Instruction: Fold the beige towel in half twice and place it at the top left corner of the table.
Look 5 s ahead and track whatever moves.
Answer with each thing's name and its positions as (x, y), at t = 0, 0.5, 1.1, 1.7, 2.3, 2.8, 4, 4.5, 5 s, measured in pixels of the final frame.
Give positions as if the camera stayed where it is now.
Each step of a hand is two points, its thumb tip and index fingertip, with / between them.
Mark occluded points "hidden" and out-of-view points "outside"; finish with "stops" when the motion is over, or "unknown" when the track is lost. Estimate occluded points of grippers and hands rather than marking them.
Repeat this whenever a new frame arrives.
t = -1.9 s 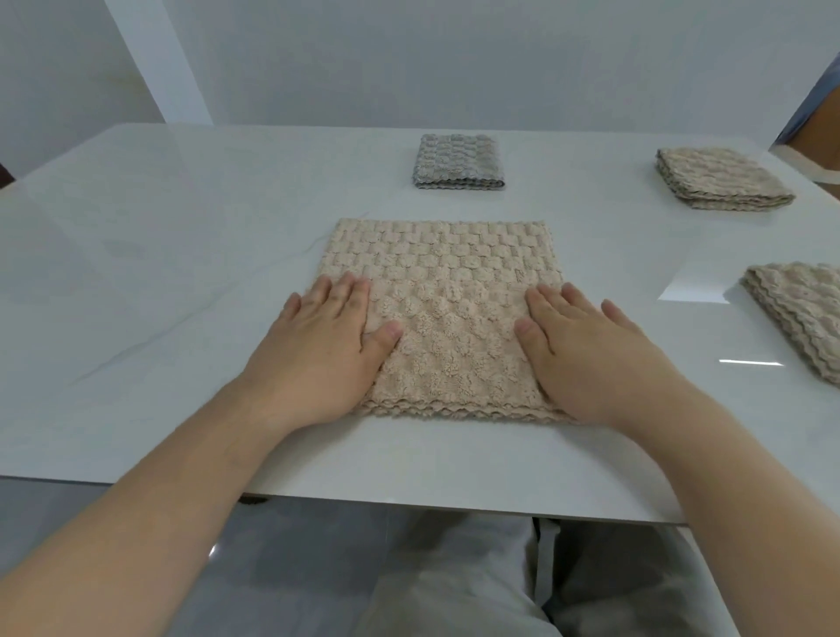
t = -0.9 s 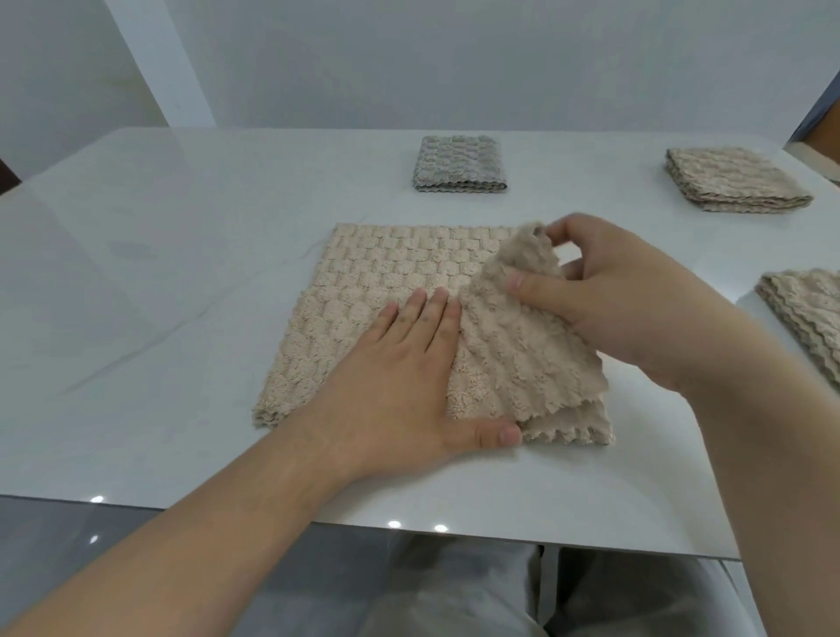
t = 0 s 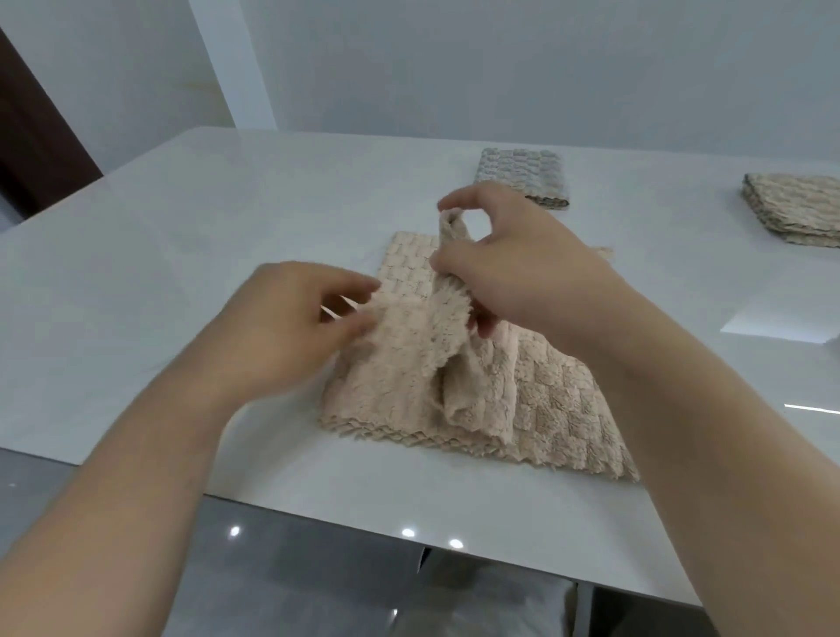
beige towel: (430, 361) (407, 373) (415, 361) (414, 362) (410, 365) (367, 284) (421, 146) (437, 142) (430, 165)
left hand: (386, 320)/(386, 283) (351, 264)/(367, 299) (395, 265)/(384, 265) (393, 264)/(384, 262) (400, 320)/(404, 299) (342, 231)/(365, 202) (400, 61)/(383, 90) (402, 66)/(396, 91) (387, 93)/(378, 127)
right hand: (448, 249)/(437, 205) (360, 276)/(379, 258) (458, 285)/(472, 300) (453, 289)/(479, 310) (447, 284)/(465, 300) (405, 239)/(433, 267) (437, 242)/(482, 169) (469, 215)/(487, 182) (489, 246)/(503, 184)

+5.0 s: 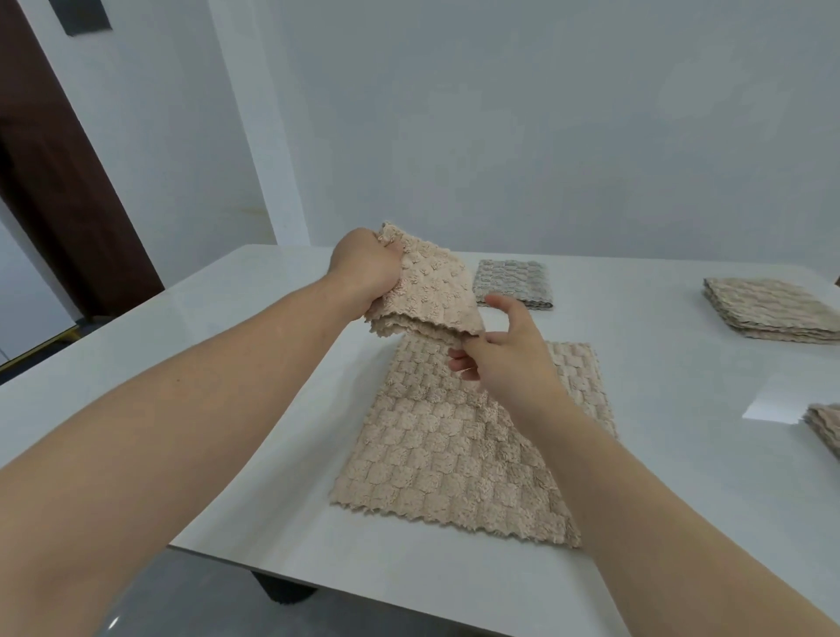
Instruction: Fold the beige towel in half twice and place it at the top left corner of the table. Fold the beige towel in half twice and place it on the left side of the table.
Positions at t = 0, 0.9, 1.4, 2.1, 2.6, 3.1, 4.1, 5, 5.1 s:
beige towel: (428, 286) (386, 330) (331, 355) (303, 296) (296, 267) stops
left hand: (397, 237)/(390, 258) (345, 282)/(338, 300) (303, 332)/(315, 351) (277, 295)/(288, 274) (266, 270)/(279, 255) (268, 265)/(274, 256) (406, 335)/(428, 321) (424, 326)/(429, 330) (420, 326)/(430, 329)
right hand: (475, 347)/(485, 299) (432, 277)/(433, 304) (367, 286)/(375, 308) (326, 302)/(326, 279) (315, 276)/(318, 258) (308, 272)/(320, 261) (568, 334)/(548, 334) (589, 347)/(581, 356) (588, 347)/(574, 349)

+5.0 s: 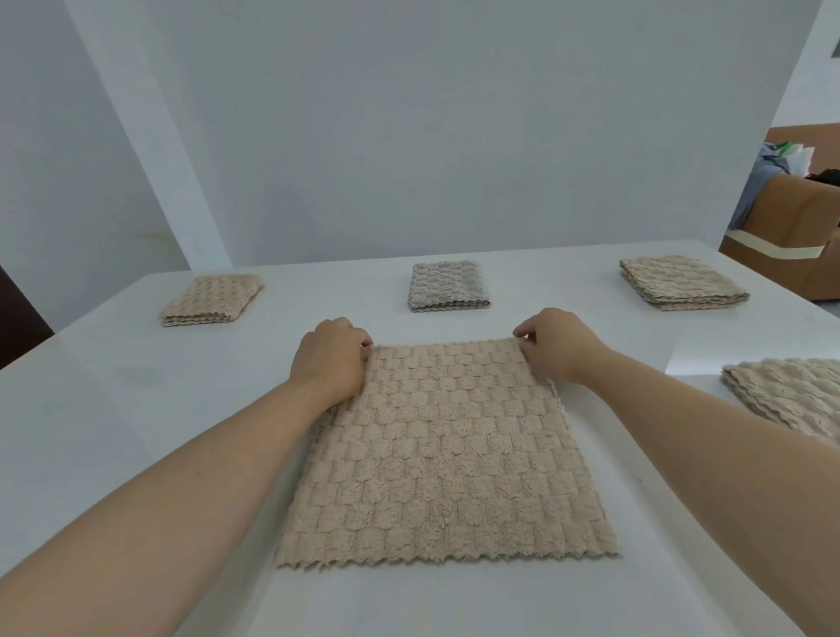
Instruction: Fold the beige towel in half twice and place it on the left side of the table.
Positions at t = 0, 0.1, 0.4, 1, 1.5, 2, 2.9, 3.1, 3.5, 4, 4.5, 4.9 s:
beige towel: (446, 437) (446, 439) (445, 438) (441, 444) (443, 443) (443, 359) (449, 378) (450, 379) (450, 382) (451, 382) (459, 383) (459, 383)
left hand: (362, 342)/(369, 345) (358, 343)/(369, 344) (356, 327)/(361, 333) (395, 423)/(374, 393) (381, 398)/(390, 396) (414, 313)/(394, 319) (339, 390)/(361, 381) (338, 393)/(352, 389) (336, 402)/(343, 398) (336, 408)/(342, 410) (410, 351)/(415, 345) (439, 362)/(425, 337)
right hand: (529, 340)/(523, 350) (529, 341)/(515, 344) (535, 313)/(533, 323) (470, 395)/(486, 368) (509, 401)/(503, 385) (507, 299)/(518, 301) (543, 395)/(535, 384) (554, 403)/(545, 396) (551, 409)/(549, 409) (553, 411)/(554, 412) (500, 357)/(490, 353) (468, 367)/(481, 341)

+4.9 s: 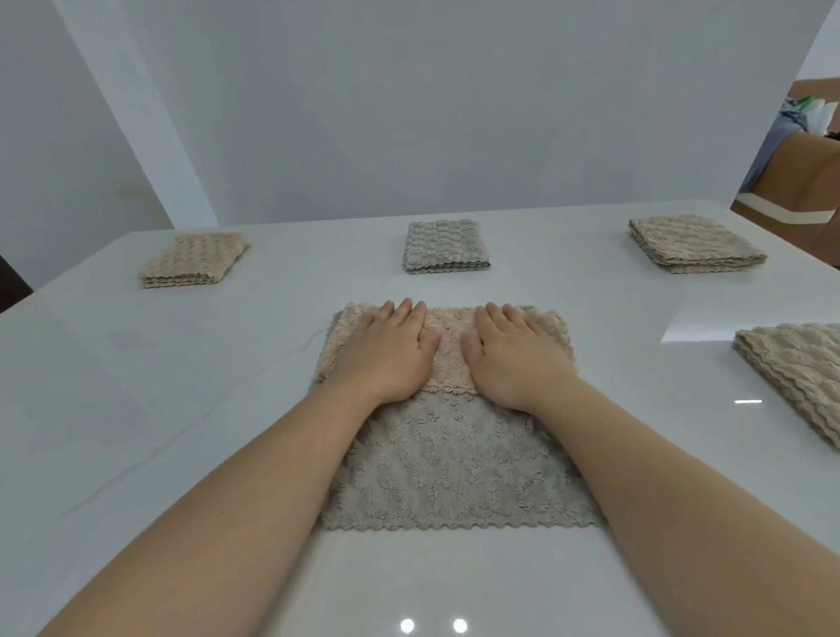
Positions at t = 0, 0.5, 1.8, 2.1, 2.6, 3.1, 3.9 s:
beige towel: (448, 347) (448, 347) (438, 330) (414, 347) (409, 335) (400, 337) (389, 339)
left hand: (436, 327)/(421, 300) (423, 317)/(394, 284) (517, 407)/(486, 301) (416, 338)/(416, 289) (399, 309)/(402, 308) (367, 281)/(356, 312) (353, 308)/(346, 324)
right hand: (466, 331)/(480, 304) (540, 319)/(542, 326) (468, 262)/(464, 217) (435, 257)/(432, 229) (434, 272)/(431, 262) (431, 293)/(452, 314) (420, 284)/(442, 296)

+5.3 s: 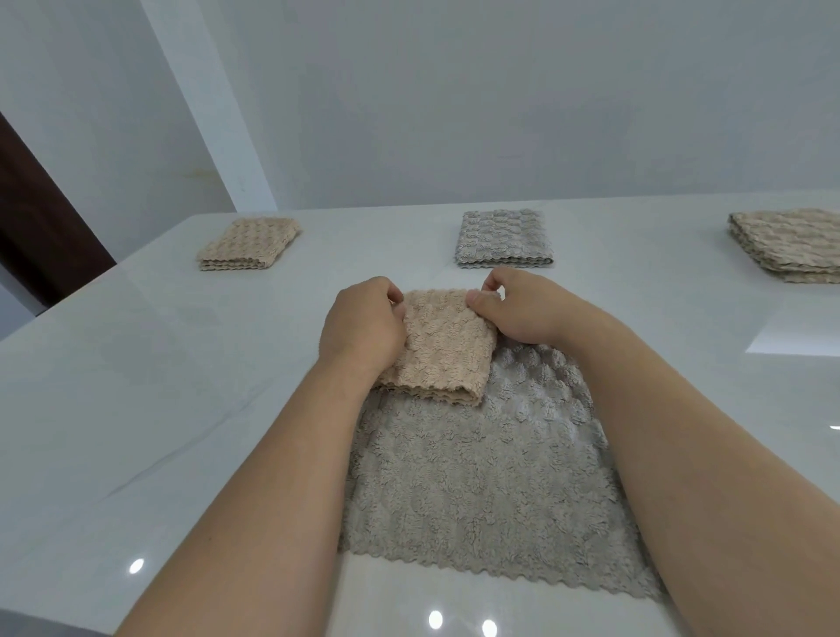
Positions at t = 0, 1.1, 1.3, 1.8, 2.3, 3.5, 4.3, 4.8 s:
beige towel: (436, 345) (431, 347) (428, 340) (412, 293) (439, 294) (447, 248) (440, 281) (299, 326)
left hand: (396, 300)/(399, 295) (395, 300)/(403, 304) (391, 283)/(401, 273) (371, 196)/(379, 173) (389, 190)/(402, 164) (398, 184)/(392, 184) (401, 223)/(392, 226) (273, 312)/(257, 272)
right hand: (467, 290)/(486, 301) (460, 295)/(477, 291) (454, 289)/(470, 279) (442, 252)/(461, 279) (447, 260)/(512, 277) (485, 214)/(494, 210) (492, 234)/(486, 261) (351, 296)/(347, 270)

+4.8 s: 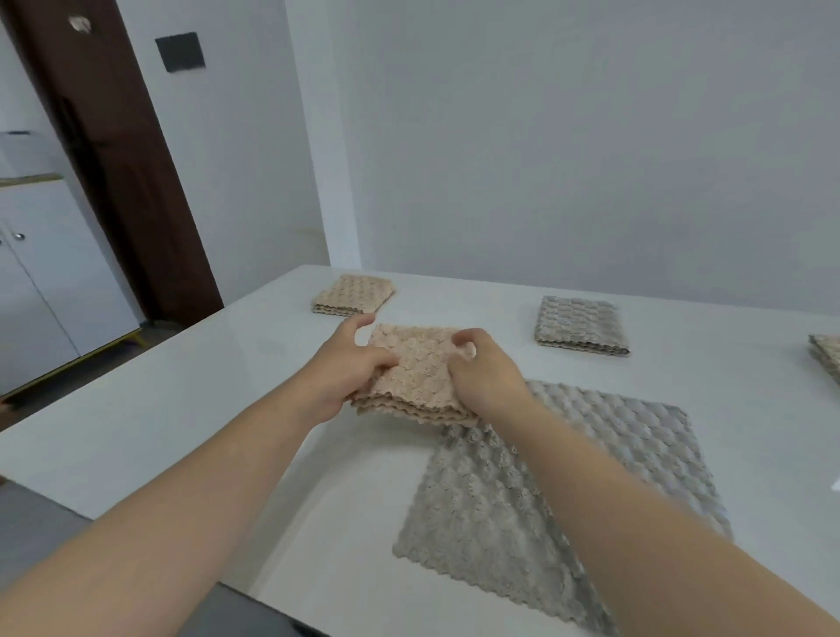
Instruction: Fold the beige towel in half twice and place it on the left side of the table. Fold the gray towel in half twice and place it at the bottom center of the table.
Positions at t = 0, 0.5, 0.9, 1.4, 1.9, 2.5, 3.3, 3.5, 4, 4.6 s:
beige towel: (417, 373) (280, 382) (252, 380) (242, 379) (262, 381) stops
gray towel: (551, 493) (551, 493) (551, 493) (551, 493) (551, 493) (551, 493) (551, 493) (551, 493) (563, 493) (581, 496)
left hand: (393, 358)/(383, 324) (257, 367)/(275, 355) (235, 365)/(254, 356) (220, 368)/(236, 363) (242, 369)/(267, 361) (472, 376)/(499, 365) (472, 374)/(480, 359) (470, 375)/(470, 358) (472, 380)/(470, 376) (481, 385)/(488, 378)
right hand: (459, 356)/(455, 334) (298, 394)/(307, 373) (271, 390)/(281, 378) (264, 382)/(276, 376) (311, 362)/(323, 350) (595, 388)/(583, 374) (673, 402)/(670, 392) (667, 404)/(669, 392) (657, 413)/(664, 404) (678, 414)/(696, 412)

